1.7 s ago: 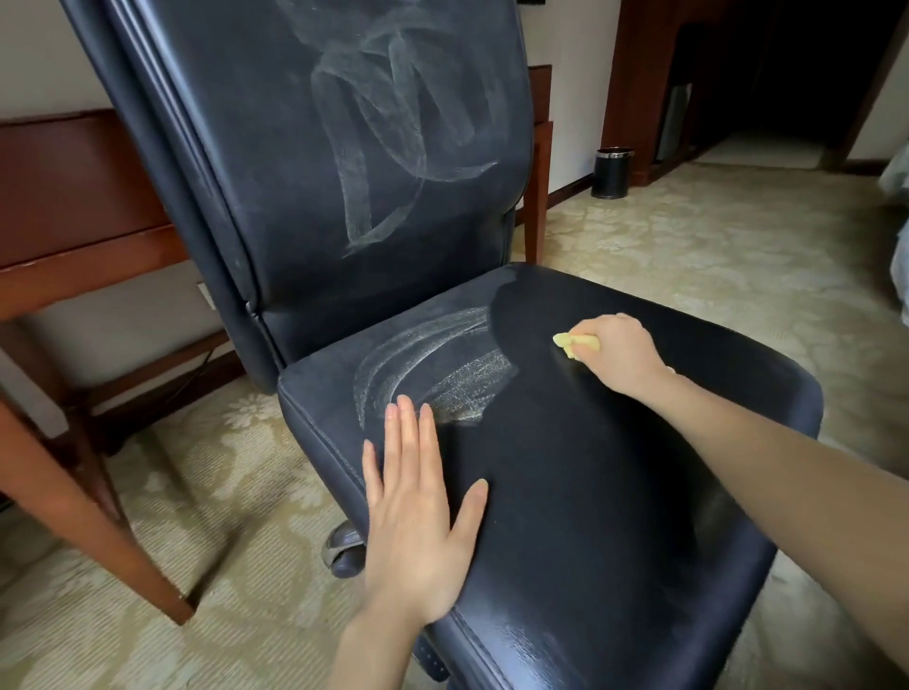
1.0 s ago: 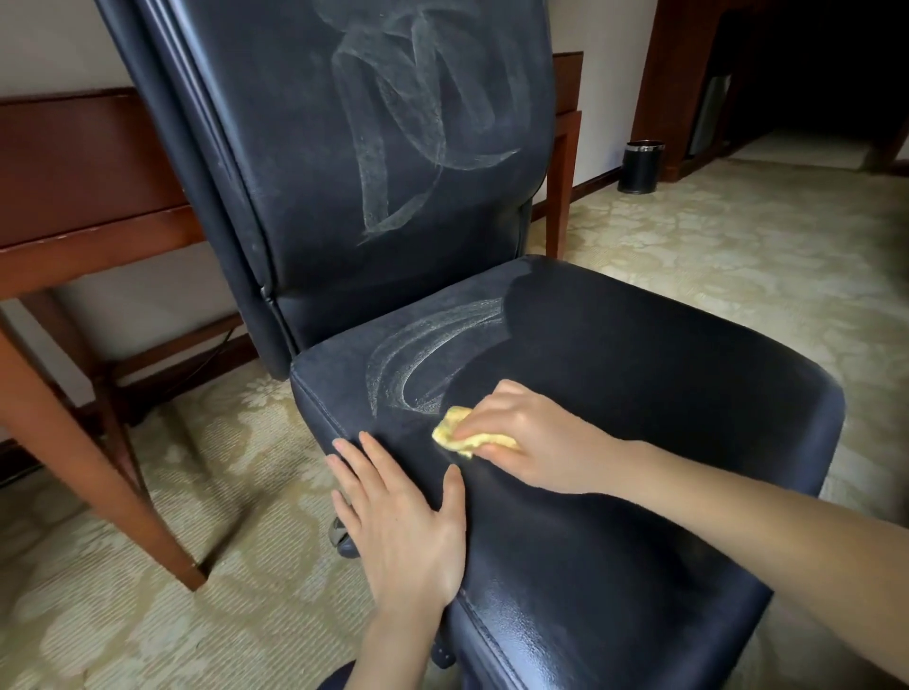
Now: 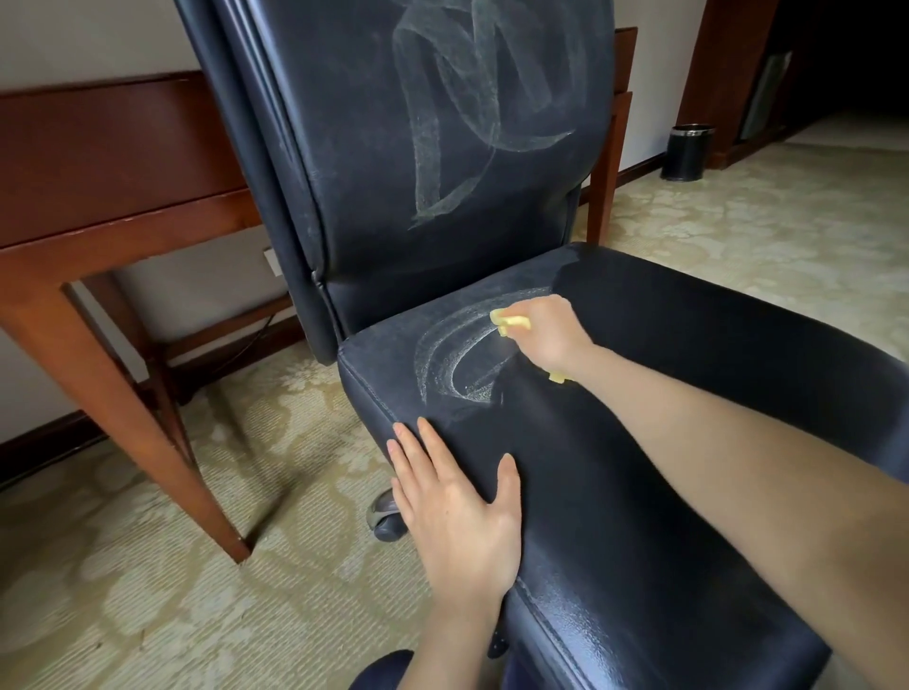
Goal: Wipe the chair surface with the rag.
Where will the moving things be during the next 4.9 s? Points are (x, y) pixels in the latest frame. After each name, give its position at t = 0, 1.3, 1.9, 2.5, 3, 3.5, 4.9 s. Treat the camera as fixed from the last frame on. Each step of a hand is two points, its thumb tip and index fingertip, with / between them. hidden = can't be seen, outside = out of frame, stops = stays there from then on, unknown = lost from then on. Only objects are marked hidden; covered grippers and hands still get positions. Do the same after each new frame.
yellow rag: (513, 324) (674, 336) (645, 546) (843, 386) (585, 536) (638, 639) (494, 503)
black leather swivel chair: (518, 334) (518, 334) (518, 334) (518, 334) (518, 334) (524, 338) (506, 368)
left hand: (503, 447)/(410, 412) (484, 462)/(411, 417) (490, 456)/(441, 408) (486, 454)/(443, 411) (484, 454)/(443, 414) (493, 463)/(443, 422) (416, 441)/(402, 418)
right hand: (514, 322)/(505, 315) (690, 337)/(665, 324) (676, 584)/(635, 549) (860, 401)/(831, 379) (622, 567)/(578, 545) (677, 636)/(635, 647) (521, 520)/(488, 518)

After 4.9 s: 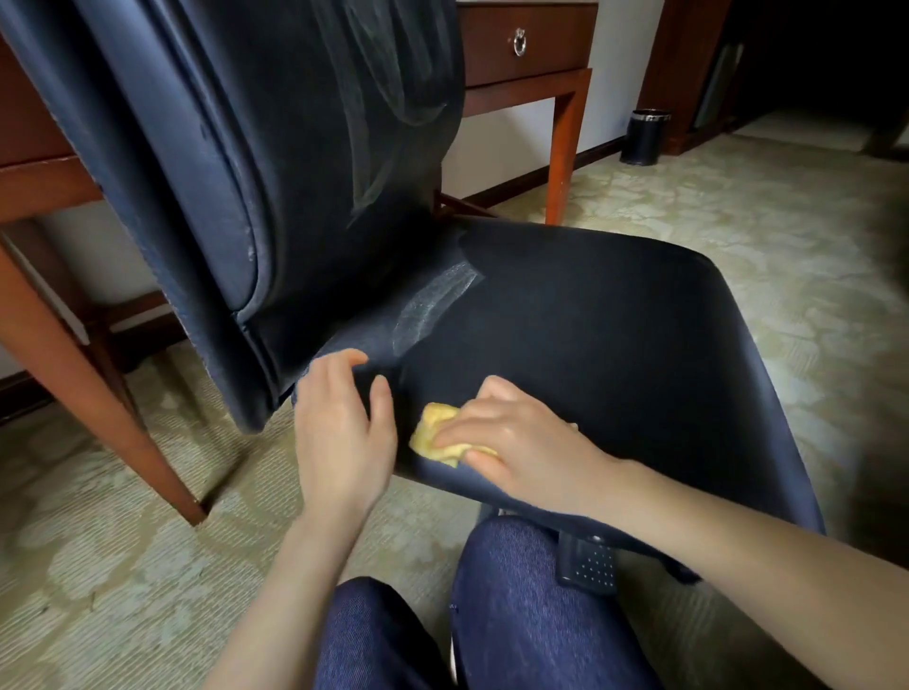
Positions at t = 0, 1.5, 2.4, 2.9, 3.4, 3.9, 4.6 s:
yellow rag: (445, 434) (434, 388) (513, 263) (482, 310) (531, 457) (539, 279) (387, 304)
black leather swivel chair: (462, 320) (451, 325) (444, 310) stops
left hand: (374, 379)/(360, 360) (388, 381)/(345, 351) (378, 356)/(344, 334) (368, 350)/(334, 320) (370, 354)/(336, 325) (374, 357)/(341, 327) (360, 368)/(337, 324)
right hand: (469, 447)/(439, 447) (452, 406)/(422, 400) (524, 258)/(505, 256) (495, 322)/(475, 317) (551, 451)/(523, 453) (545, 281)/(525, 274) (395, 308)/(372, 305)

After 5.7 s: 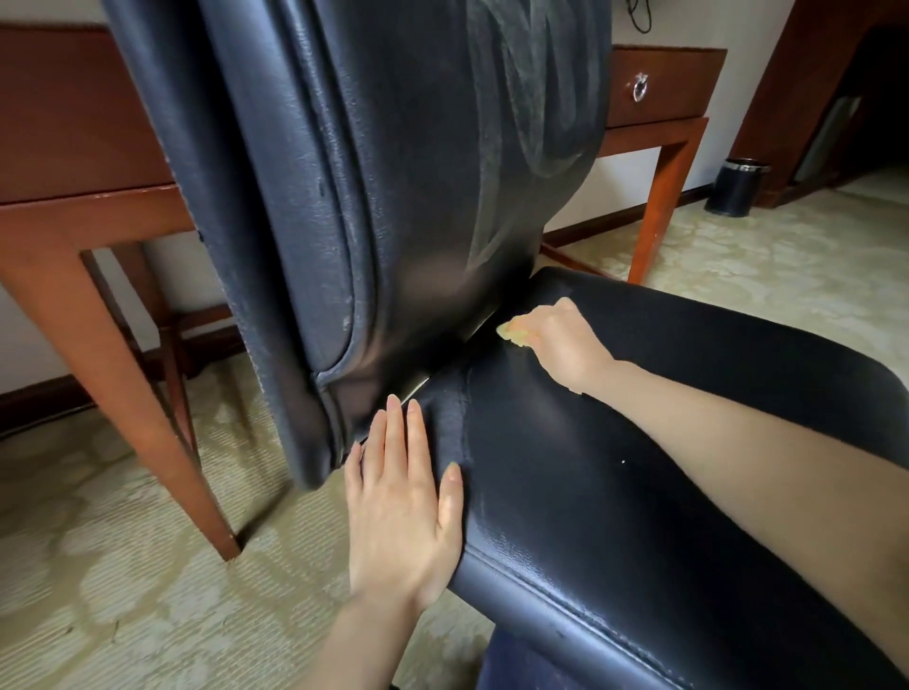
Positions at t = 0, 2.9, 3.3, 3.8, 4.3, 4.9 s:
yellow rag: (514, 333) (633, 505) (653, 377) (569, 598) (588, 528) (555, 516)
left hand: (447, 463)/(408, 394) (496, 569)/(416, 478) (503, 549)/(433, 509) (498, 568)/(430, 500) (602, 545)/(540, 487) (469, 479)/(487, 458)
right hand: (527, 324)/(502, 315) (677, 525)/(622, 520) (663, 375)/(627, 362) (594, 600)/(546, 599) (600, 457)/(552, 453) (590, 483)/(538, 421)

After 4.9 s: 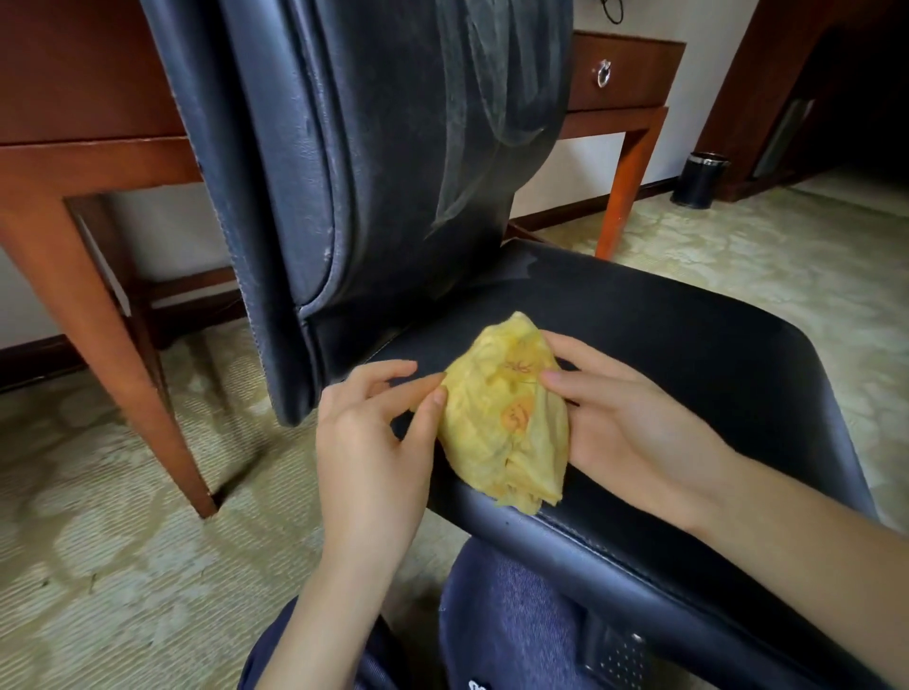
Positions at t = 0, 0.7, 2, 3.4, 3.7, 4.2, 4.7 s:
yellow rag: (507, 413) (450, 408) (641, 273) (391, 332) (349, 365) (562, 295) (764, 306)
black leather swivel chair: (494, 339) (494, 339) (494, 339) (494, 339) (494, 339) (488, 341) (530, 324)
left hand: (437, 387)/(453, 369) (404, 300)/(417, 308) (484, 430)/(441, 368) (468, 442)/(363, 369) (476, 451)/(386, 375) (454, 445)/(380, 372) (418, 371)/(365, 312)
right hand: (534, 381)/(496, 339) (498, 433)/(510, 425) (639, 270)/(650, 248) (375, 339)/(382, 349) (345, 358)/(355, 379) (576, 240)/(537, 257) (789, 263)/(734, 277)

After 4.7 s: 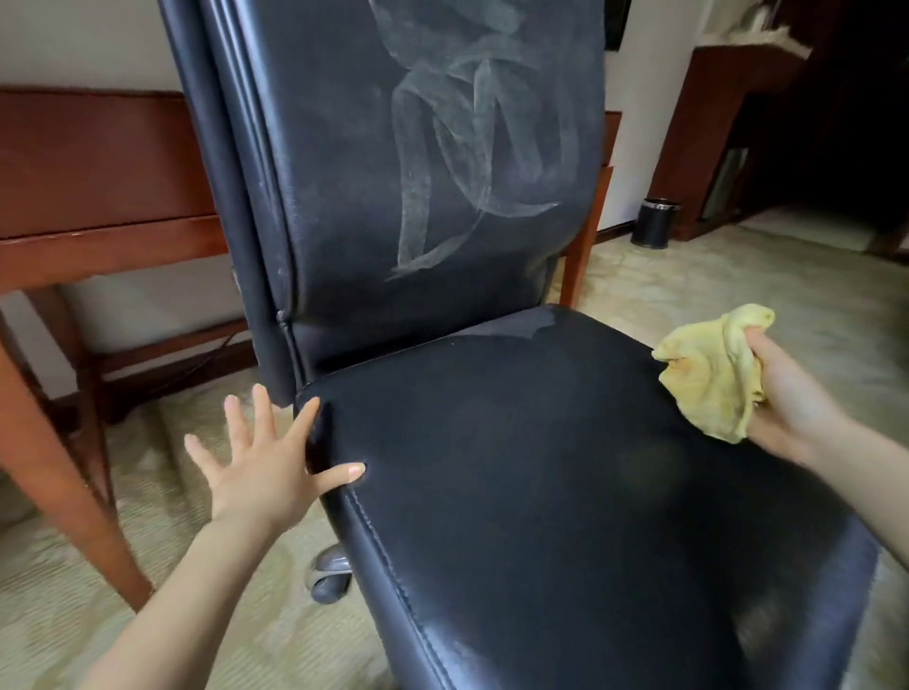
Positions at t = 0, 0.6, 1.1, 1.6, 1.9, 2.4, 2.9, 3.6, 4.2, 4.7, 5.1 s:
yellow rag: (714, 370) (559, 363) (505, 438) (627, 565) (635, 444) (611, 449) (614, 585) (695, 506) (685, 387) (601, 350) (672, 397)
black leather swivel chair: (490, 391) (517, 376) (517, 372) (537, 377) (538, 380) (540, 393) (572, 399) (617, 407) (621, 405) (621, 390) (646, 408)
left hand: (368, 457)/(315, 391) (484, 482)/(404, 421) (412, 446)/(396, 405) (429, 435)/(421, 389) (551, 537)/(494, 467) (534, 555)/(486, 473) unknown
right hand: (732, 328)/(684, 340) (524, 357)/(534, 339) (498, 463)/(463, 436) (640, 614)/(585, 569) (628, 448)/(630, 475) (603, 454)/(612, 479) (624, 641)/(564, 595) (715, 546)/(675, 512) (666, 384)/(669, 390) (581, 353)/(571, 349) (663, 410)/(652, 387)

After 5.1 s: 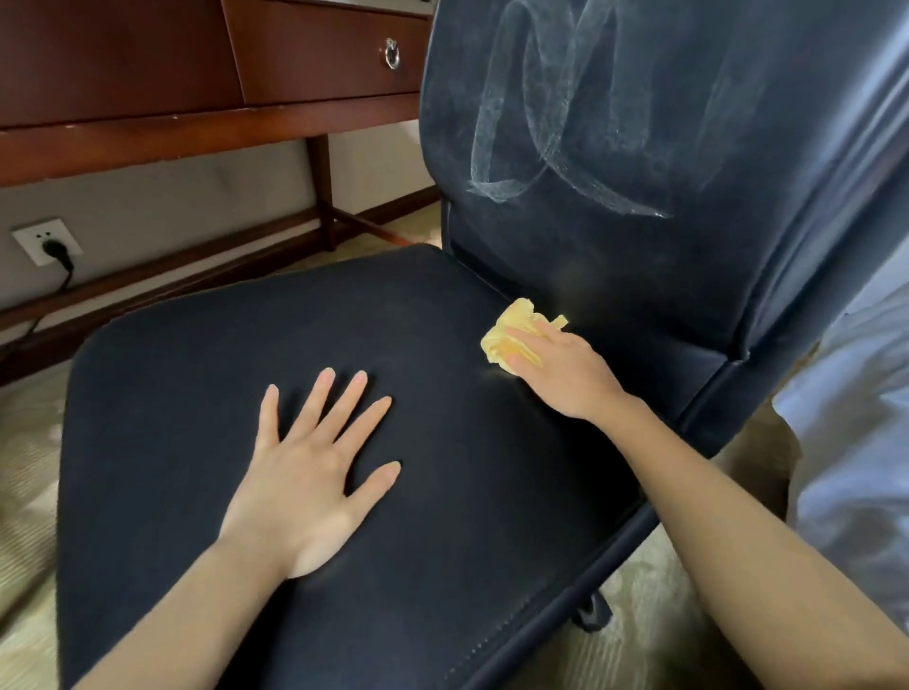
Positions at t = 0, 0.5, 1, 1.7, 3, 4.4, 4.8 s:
yellow rag: (518, 336) (614, 461) (592, 587) (313, 656) outside (440, 442) (456, 523)
black leather swivel chair: (469, 356) (515, 406) (491, 414) (491, 414) (369, 494) (483, 359) (475, 322)
left hand: (390, 461)/(385, 379) (350, 474)/(353, 389) (341, 468)/(346, 387) (320, 434)/(326, 366) outside outside/(352, 484) (381, 655)/(347, 502)
right hand: (509, 350)/(502, 328) (599, 494)/(595, 439) (548, 625)/(550, 564) outside/(263, 638) outside (382, 501)/(423, 449) (426, 613)/(420, 578)

